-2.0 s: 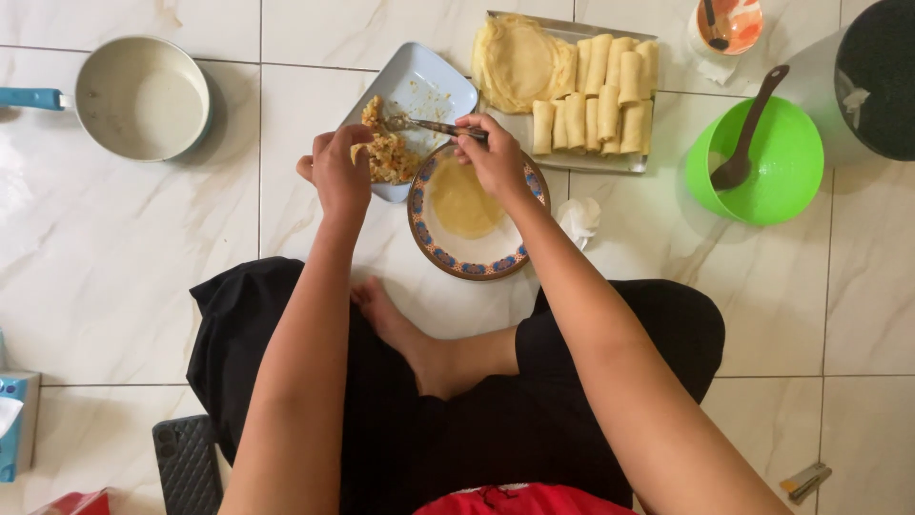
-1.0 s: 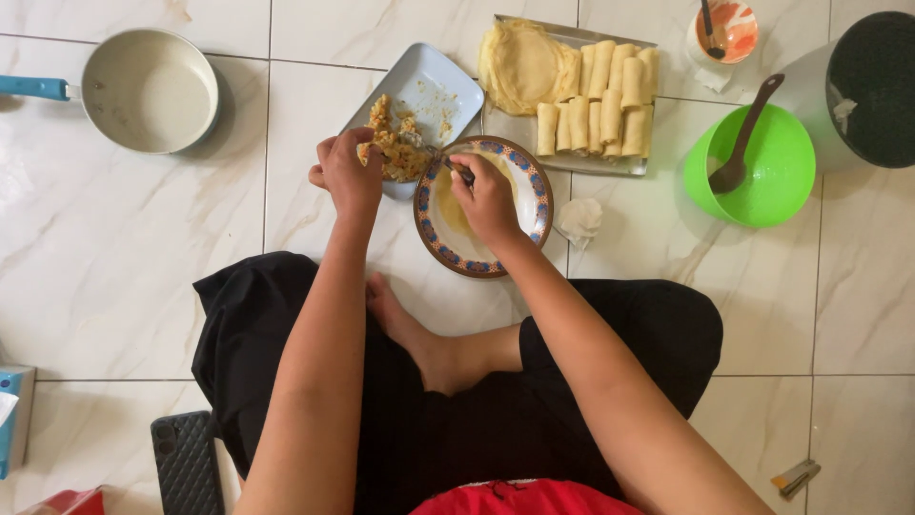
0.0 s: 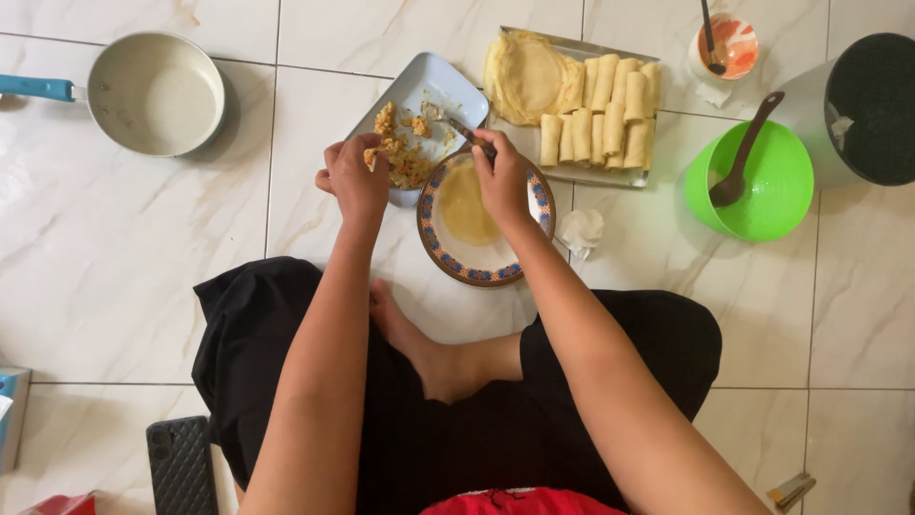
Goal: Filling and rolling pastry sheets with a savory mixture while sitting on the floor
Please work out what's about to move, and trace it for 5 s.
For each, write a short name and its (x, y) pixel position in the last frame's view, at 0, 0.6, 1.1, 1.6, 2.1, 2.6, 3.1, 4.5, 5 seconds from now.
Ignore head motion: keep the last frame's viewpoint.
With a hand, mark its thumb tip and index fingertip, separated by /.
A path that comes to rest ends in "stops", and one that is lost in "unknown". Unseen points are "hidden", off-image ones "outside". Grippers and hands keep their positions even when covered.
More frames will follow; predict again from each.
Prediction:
metal spoon with dark patterned handle: (459, 127) (452, 157) (523, 206) (532, 223) (533, 223) (531, 228) (532, 225) (542, 216) (538, 220)
left hand: (383, 157)/(378, 145) (382, 154)/(379, 142) (437, 187)/(428, 162) (457, 230)/(461, 192) (453, 226)/(461, 199) (453, 223)/(460, 201) (453, 223)/(459, 202) (457, 226)/(464, 215) (456, 224)/(467, 220)
right hand: (475, 148)/(475, 135) (476, 161)/(469, 158) (551, 214)/(548, 203) (558, 240)/(550, 224) (561, 238)/(552, 223) (553, 240)/(557, 225) (558, 238)/(551, 224) (572, 232)/(566, 215) (570, 234)/(562, 219)

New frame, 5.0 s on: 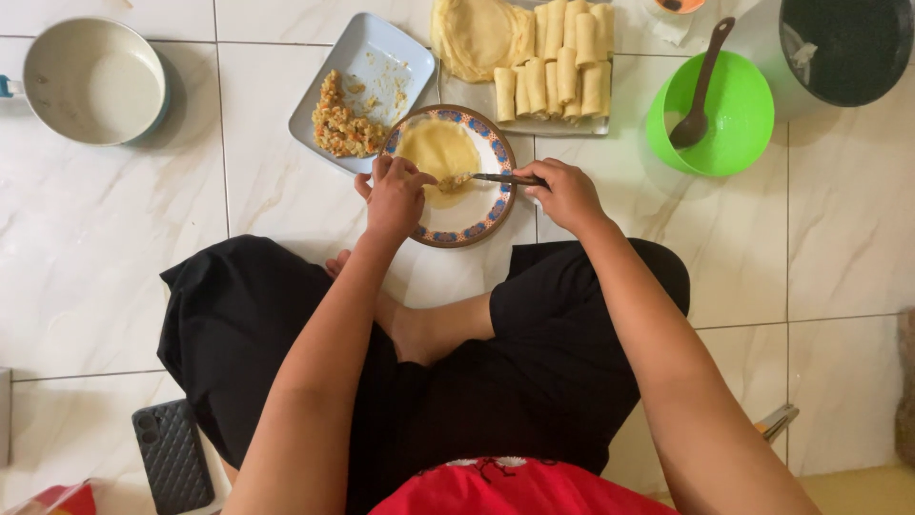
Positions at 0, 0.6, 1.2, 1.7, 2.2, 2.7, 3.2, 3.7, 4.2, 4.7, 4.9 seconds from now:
metal spoon with dark patterned handle: (495, 177) (480, 138) (399, 105) (397, 105) (403, 120) (398, 116) (378, 86) (372, 87) (402, 114) (468, 136) (474, 167)
left hand: (419, 192)/(429, 187) (413, 187)/(419, 176) (413, 187)/(417, 176) (414, 185)/(418, 174) (416, 187)/(420, 175) (418, 187)/(422, 175) (417, 186)/(420, 173) (418, 185)/(420, 173) (419, 188)/(421, 174) (419, 198)/(411, 186) (416, 199)/(410, 188)
right hand: (528, 189)/(518, 175) (501, 160)/(496, 137) (433, 116)/(417, 107) (428, 116)/(417, 110) (439, 128)/(428, 123) (421, 122)/(413, 117) (405, 104)/(390, 87) (406, 103)/(387, 89) (428, 117)/(419, 114) (497, 148)/(485, 134) (502, 176)/(488, 162)

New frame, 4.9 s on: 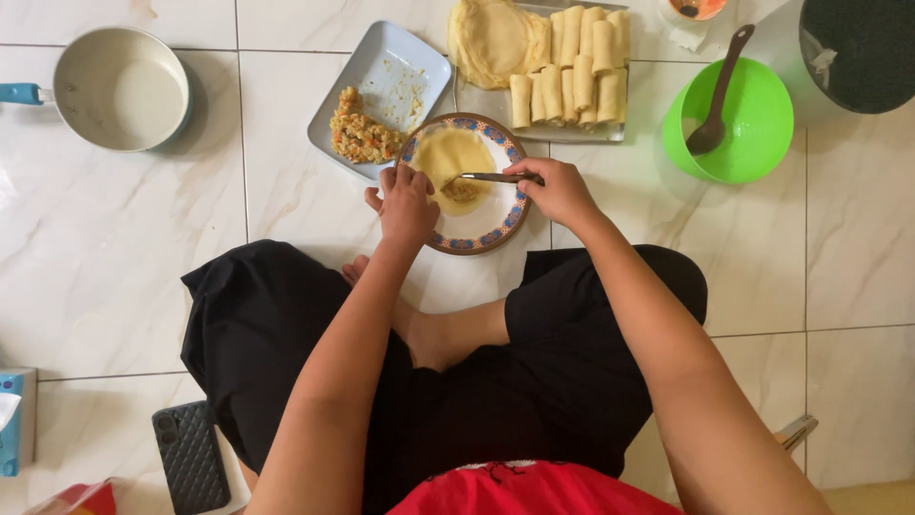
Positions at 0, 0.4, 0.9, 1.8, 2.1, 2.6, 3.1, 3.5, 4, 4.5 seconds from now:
metal spoon with dark patterned handle: (492, 177) (490, 181) (498, 181) (430, 117) (436, 109) stops
left hand: (431, 207)/(426, 196) (429, 200)/(427, 194) (428, 203)/(427, 194) (429, 206)/(428, 196) (434, 205)/(432, 196) (452, 221)/(447, 209) (455, 228)/(449, 214) (455, 219)/(451, 206) (453, 198)/(447, 198) (451, 187)/(451, 189)
right hand: (518, 186)/(505, 172) (519, 190)/(505, 176) (531, 187)/(518, 175) (441, 117)/(442, 109) (485, 135)/(494, 112) (478, 223)/(488, 206) (465, 210)/(480, 213) (465, 205)/(473, 203) (467, 189)/(469, 187) (459, 185)/(469, 181)

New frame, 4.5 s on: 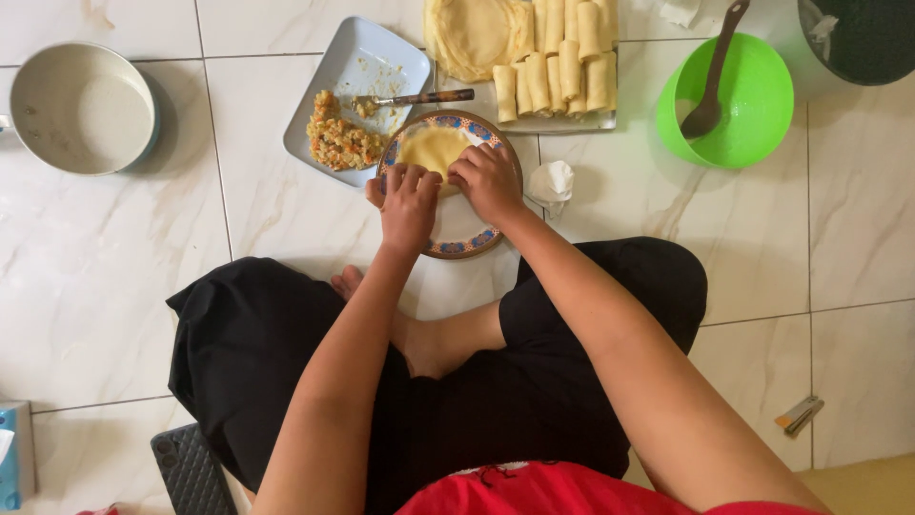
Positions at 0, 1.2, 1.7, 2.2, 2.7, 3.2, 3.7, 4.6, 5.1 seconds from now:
left hand: (435, 181)/(434, 183) (439, 185)/(443, 194) (439, 186)/(445, 194) (440, 186)/(444, 194) (440, 189)/(443, 196) (441, 186)/(444, 194) (442, 187)/(447, 189) (423, 214)/(409, 197) (424, 198)/(417, 204)
right hand: (442, 179)/(452, 174) (485, 169)/(471, 155) (473, 178)/(456, 166) (484, 173)/(483, 152) (466, 169)/(472, 143) (453, 168)/(453, 144) (452, 178)/(452, 150) (444, 184)/(449, 155) (443, 185)/(448, 153)

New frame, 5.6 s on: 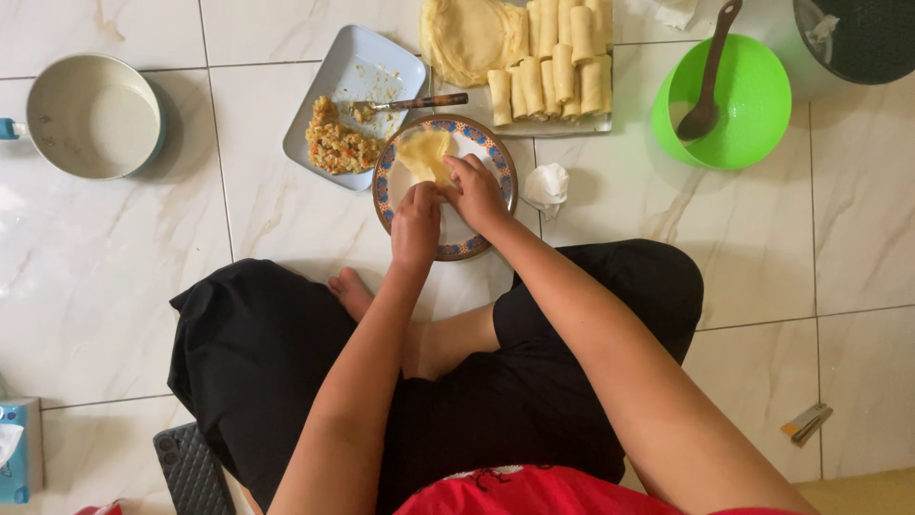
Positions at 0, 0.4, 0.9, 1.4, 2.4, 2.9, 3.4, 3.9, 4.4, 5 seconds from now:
thin yellow pastry sheet: (427, 159) (429, 159) (432, 160) (432, 164) (432, 165) (432, 161) (432, 160) (436, 177) stops
left hand: (436, 200)/(433, 191) (429, 192)/(434, 177) (435, 186)/(432, 188) (432, 188)/(431, 190) (439, 210)/(433, 193) (437, 195)/(433, 185) (432, 193)/(437, 184) (442, 210)/(444, 201) (441, 207)/(441, 206) (440, 205)/(439, 212)
right hand: (439, 188)/(445, 158) (437, 190)/(444, 159) (439, 189)/(445, 159) (459, 173)/(444, 157) (451, 200)/(447, 189) (444, 191)/(444, 184) (448, 186)/(447, 180) (459, 206)/(462, 201) (464, 197)/(457, 204) (452, 196)/(461, 201)

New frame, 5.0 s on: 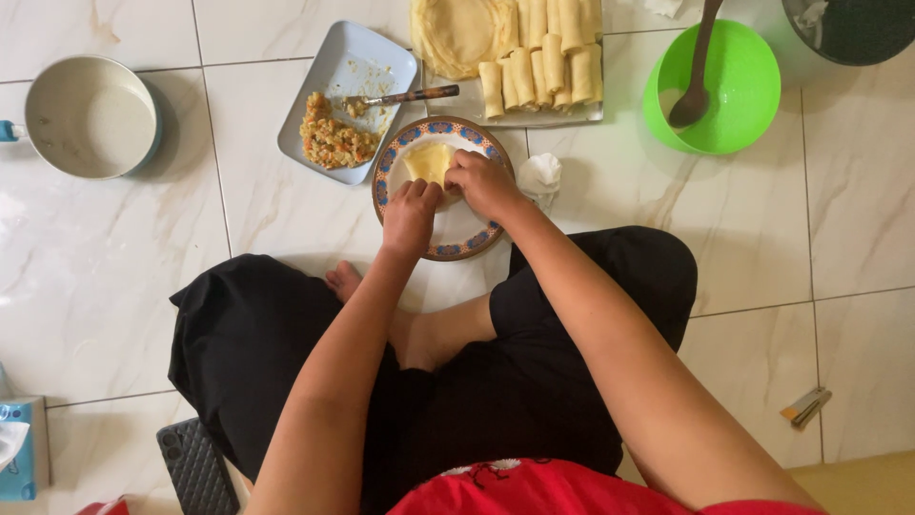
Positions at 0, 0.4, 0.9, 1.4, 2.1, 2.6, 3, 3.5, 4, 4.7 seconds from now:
left hand: (435, 194)/(433, 202) (441, 206)/(434, 203) (431, 193)/(429, 196) (441, 208)/(431, 195) (428, 188)/(424, 183) (426, 179)/(426, 185) (424, 190)/(422, 179) (417, 178)/(416, 181) (418, 181)/(414, 175) (421, 187)/(416, 179)
right hand: (446, 185)/(455, 190) (459, 196)/(455, 187) (458, 182)/(450, 184) (454, 189)/(450, 181) (449, 175)/(448, 170) (450, 178)/(446, 171) (450, 175)/(444, 166) stops

